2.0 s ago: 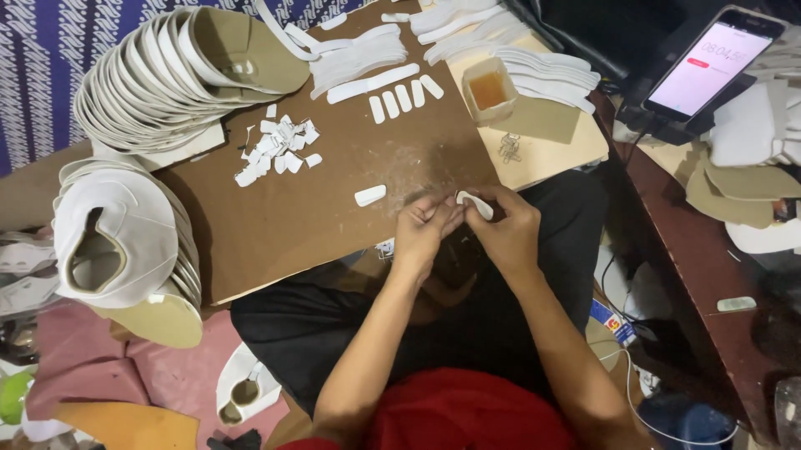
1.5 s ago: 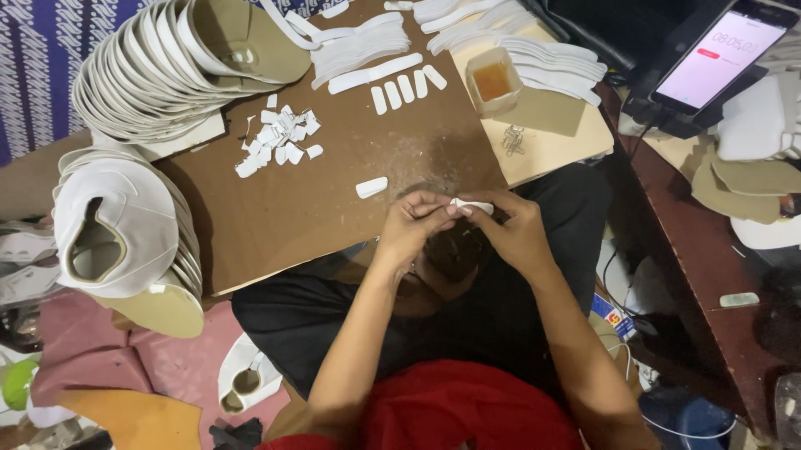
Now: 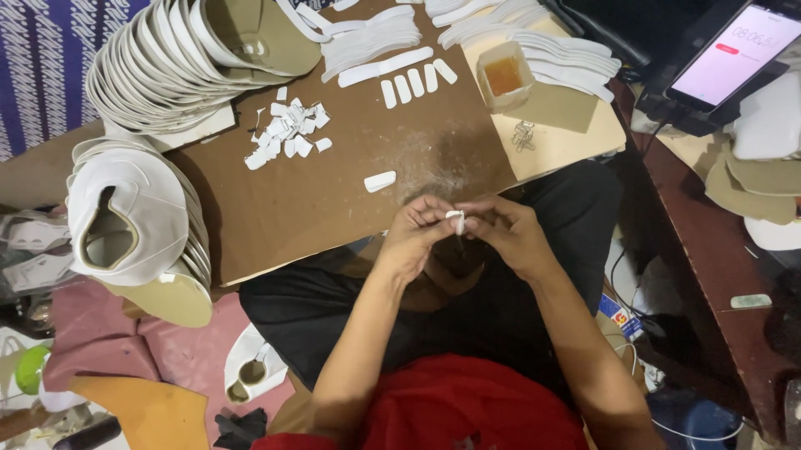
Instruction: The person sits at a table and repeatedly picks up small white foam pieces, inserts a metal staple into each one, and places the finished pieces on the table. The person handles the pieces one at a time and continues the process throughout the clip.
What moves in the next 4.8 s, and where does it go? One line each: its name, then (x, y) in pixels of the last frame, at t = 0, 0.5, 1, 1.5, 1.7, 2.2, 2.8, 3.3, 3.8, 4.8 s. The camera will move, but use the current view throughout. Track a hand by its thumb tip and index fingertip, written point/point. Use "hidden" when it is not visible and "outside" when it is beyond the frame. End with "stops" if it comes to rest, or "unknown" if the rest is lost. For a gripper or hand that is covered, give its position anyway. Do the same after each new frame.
small white foam strip: (457, 220) (464, 228) (461, 218) (470, 211) (466, 214) (468, 218) (457, 223) (443, 225) stops
left hand: (463, 220)/(457, 206) (473, 228)/(467, 215) (464, 216)/(458, 211) (448, 212)/(455, 199) (484, 242)/(463, 211) (468, 228)/(464, 214) (449, 224)/(448, 220) (460, 236)/(456, 216) (457, 233)/(452, 229) (453, 227)/(448, 222)
right hand: (465, 221)/(461, 206) (464, 230)/(466, 229) (471, 214)/(470, 217) (487, 209)/(491, 206) (481, 209)/(489, 208) (485, 216)/(490, 217) (474, 223)/(472, 223) (459, 222)/(456, 224) (459, 223)/(457, 228) (457, 226)/(463, 212)

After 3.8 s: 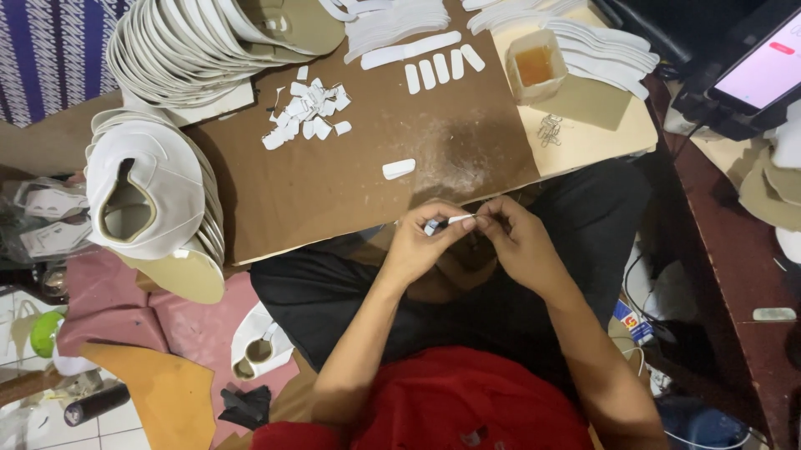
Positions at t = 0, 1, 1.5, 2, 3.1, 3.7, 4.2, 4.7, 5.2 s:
small white foam strip: (461, 219) (464, 213) (465, 210) (464, 210) (470, 226) (480, 223) (475, 218) (458, 200) (316, 120)
left hand: (478, 225)/(472, 221) (474, 220)/(468, 214) (470, 220)/(463, 215) (466, 217)/(459, 214) (471, 240)/(468, 236) (461, 223)/(464, 226) (461, 216)/(458, 216) (445, 203)/(446, 192) (317, 122)/(313, 117)
right hand: (479, 215)/(476, 220) (477, 218)/(484, 204) (473, 212)/(477, 208) (475, 214)/(479, 213) (473, 226)/(479, 190) (464, 227)/(476, 200) (470, 221)/(482, 196) (457, 205)/(472, 189) (454, 189)/(456, 179)

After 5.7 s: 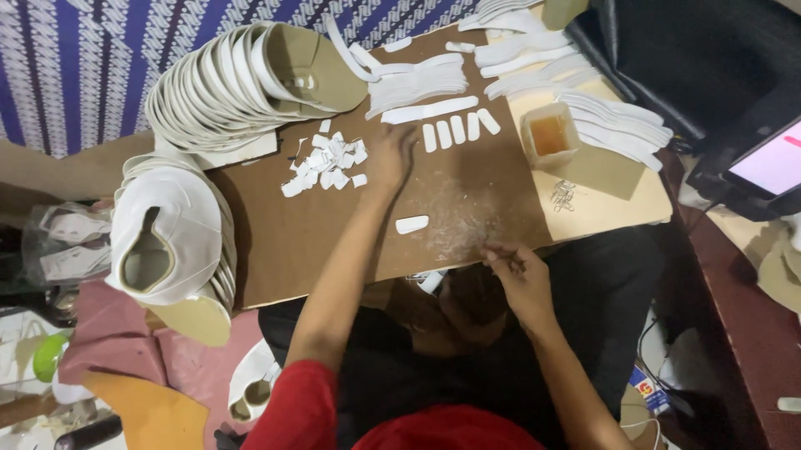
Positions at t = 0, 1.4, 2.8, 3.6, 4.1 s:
small white foam strip: (429, 138) (581, 226) (519, 234) (515, 251) (509, 249)
metal staple loop: hidden hidden (502, 234) (497, 250) (510, 253)
left hand: (413, 135)/(413, 127) (565, 209)/(569, 199) (505, 236)/(503, 220) (500, 248)/(493, 232) (492, 248)/(489, 236)
right hand: (488, 250)/(489, 245) (592, 227)/(589, 228) (512, 236)/(520, 228) (498, 262)/(505, 240) (504, 263)/(514, 247)

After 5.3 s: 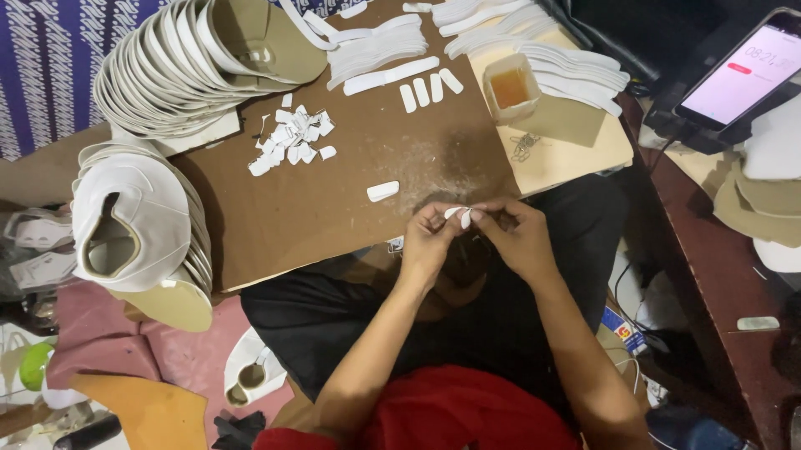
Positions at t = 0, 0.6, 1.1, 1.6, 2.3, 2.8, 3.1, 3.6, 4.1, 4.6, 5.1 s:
small white foam strip: (461, 216) (467, 211) (470, 212) (465, 215) (473, 222) (472, 231) (469, 241) (458, 234) (457, 233) (453, 236) (447, 235)
left hand: (467, 212)/(465, 208) (478, 226)/(466, 217) (475, 217)/(464, 217) (467, 221)/(455, 214) (457, 225)/(449, 204) (462, 231)/(459, 209) (461, 237)/(462, 214) (448, 228)/(448, 211) (445, 238)/(448, 222) (457, 246)/(450, 230) (445, 239)/(441, 234)
right hand: (471, 214)/(476, 208) (479, 210)/(479, 208) (487, 208)/(486, 207) (481, 210)/(476, 211) (481, 221)/(490, 222) (477, 228)/(484, 228) (476, 238)/(482, 236) (468, 231)/(475, 234) (465, 230)/(472, 231) (460, 233)/(470, 232) (456, 231)/(460, 236)

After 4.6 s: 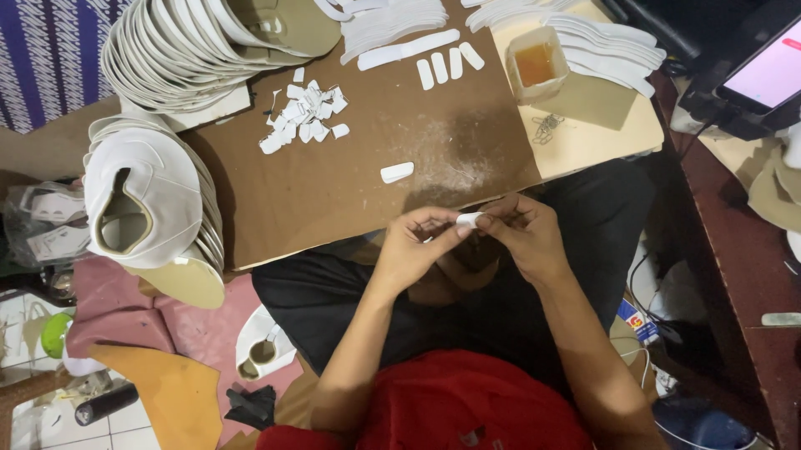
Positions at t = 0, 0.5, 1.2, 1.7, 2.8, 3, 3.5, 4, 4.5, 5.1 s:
small white foam strip: (469, 220) (463, 219) (451, 210) (463, 212) (452, 218) (461, 213) (464, 212) (465, 215) (462, 227) (450, 219)
left hand: (473, 231)/(466, 214) (460, 224)/(456, 218) (465, 212)/(462, 211) (468, 209)/(465, 209) (468, 224)/(457, 225) (450, 214)/(454, 217) (458, 213)/(456, 213) (460, 220)/(457, 211) (466, 231)/(466, 220) (458, 217)/(457, 220)
right hand: (476, 217)/(486, 216) (472, 215)/(476, 221) (461, 210)/(466, 208) (472, 215)/(474, 213) (468, 218)/(467, 224) (476, 212)/(472, 219) (478, 211)/(474, 219) (480, 211)/(479, 210) (466, 229)/(472, 218) (465, 222)/(475, 200)

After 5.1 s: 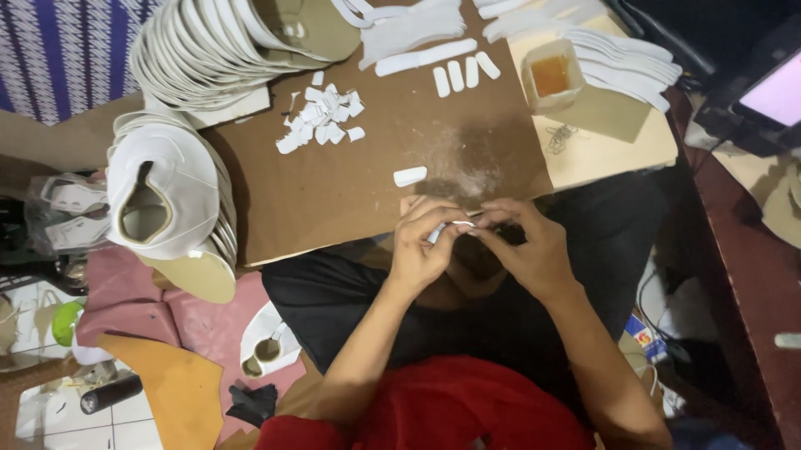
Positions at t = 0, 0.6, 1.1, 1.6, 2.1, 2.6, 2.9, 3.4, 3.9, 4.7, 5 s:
small white foam strip: (462, 224) (428, 186) (340, 113) hidden hidden hidden hidden hidden hidden hidden hidden
small white foam strip: (442, 81) (442, 81) (442, 81) (438, 86) (480, 150) (574, 165) (582, 165) (525, 170) (496, 181) (497, 192) (497, 193)
metal staple loop: hidden hidden hidden hidden hidden hidden hidden (496, 159) (476, 177) (484, 182) (482, 183)
left hand: (471, 222)/(469, 225) (433, 185)/(435, 174) (355, 121)/(338, 115) (435, 82)/(430, 73) (482, 150)/(478, 142) (539, 150)/(538, 142) (546, 150)/(545, 147) (491, 158)/(491, 152) (471, 179)/(473, 163) (480, 184)/(485, 173) (482, 187)/(485, 176)
right hand: (476, 227)/(487, 206) (438, 189)/(442, 170) (473, 159)/(476, 153) (474, 169)/(477, 158) (472, 159)/(485, 144) (576, 166)/(573, 164) (586, 164)/(588, 158) (525, 169)/(527, 167) (485, 171)/(496, 169) (484, 182)/(492, 178) (488, 184)/(492, 180)

